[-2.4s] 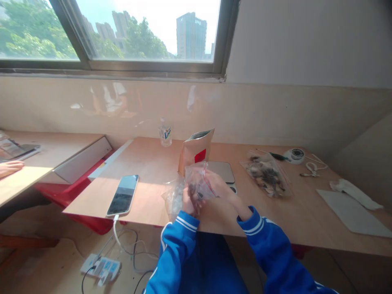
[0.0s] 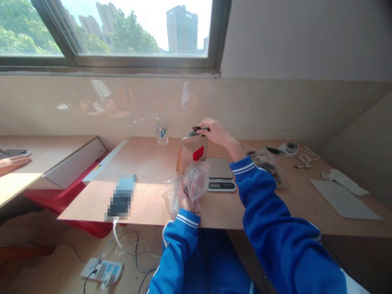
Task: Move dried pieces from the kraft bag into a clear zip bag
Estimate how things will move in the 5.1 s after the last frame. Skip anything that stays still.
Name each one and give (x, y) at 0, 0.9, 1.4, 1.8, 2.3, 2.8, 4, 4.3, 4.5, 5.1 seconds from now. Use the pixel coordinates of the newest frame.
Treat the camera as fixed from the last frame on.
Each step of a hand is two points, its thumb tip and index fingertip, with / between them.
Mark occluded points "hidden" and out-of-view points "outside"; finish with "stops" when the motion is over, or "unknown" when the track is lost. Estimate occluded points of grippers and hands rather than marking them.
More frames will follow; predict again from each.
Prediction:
clear zip bag with red seal: hidden (196, 181) (197, 181) (204, 175) (209, 178) (212, 181) (199, 184) (196, 185) (197, 184) (225, 184)
bunch of dark dried pieces: (200, 129) (195, 132) (196, 137) hidden hidden hidden hidden hidden hidden hidden
small dried piece: hidden hidden hidden (205, 180) (211, 180) (214, 181) (197, 127) (201, 132) hidden hidden
right hand: (198, 129)/(199, 132) (190, 128)/(183, 130) (198, 133)/(195, 133) (216, 174)/(214, 180) (206, 182)/(204, 180) (205, 183)/(205, 182) (196, 130)/(193, 125) (206, 135)/(200, 129) (216, 158)/(212, 162) (238, 179)/(236, 180)

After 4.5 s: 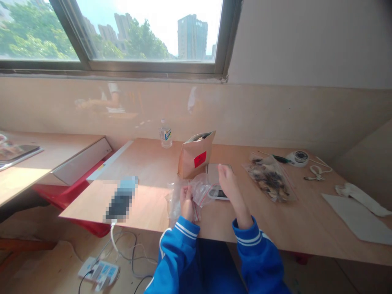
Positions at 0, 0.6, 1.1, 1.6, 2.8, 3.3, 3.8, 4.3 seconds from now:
clear zip bag with red seal: (198, 190) (228, 192) (225, 203) (186, 196) (189, 199) (182, 207) stops
clear zip bag of dried pieces: (271, 179) (271, 179) (271, 179) (271, 179) (285, 188) (204, 201) (207, 207) (213, 206)
left hand: (191, 185)/(192, 190) (214, 191)/(211, 191) (221, 196)/(221, 199) (177, 187)/(174, 187) (190, 192)/(186, 183) (218, 207)/(218, 209) (220, 211)/(223, 218) (223, 214)/(224, 225)
right hand: (220, 164)/(215, 168) (242, 188)/(240, 189) (238, 191)/(233, 190) (277, 197)/(268, 196) (301, 191)/(301, 195) (223, 213)/(211, 208) (222, 216)/(215, 214) (233, 213)/(232, 217)

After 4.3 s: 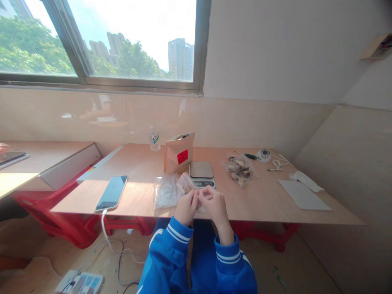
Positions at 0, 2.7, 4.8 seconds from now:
bunch of brown dried slices: hidden (199, 186) (172, 137)
left hand: (196, 191)/(197, 201) (189, 185)/(194, 182) unknown
right hand: (204, 191)/(203, 195) (195, 185)/(202, 186) (177, 141)/(170, 138)

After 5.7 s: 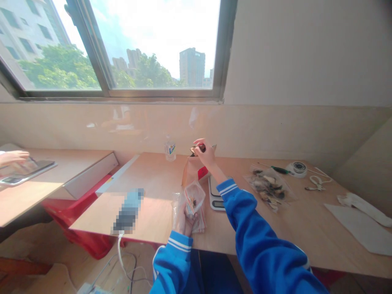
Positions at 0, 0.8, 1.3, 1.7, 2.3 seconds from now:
right hand: (196, 148)/(195, 145) (195, 149)/(194, 153) (195, 152)/(189, 152) (196, 154)/(189, 146) (202, 153)/(199, 156)

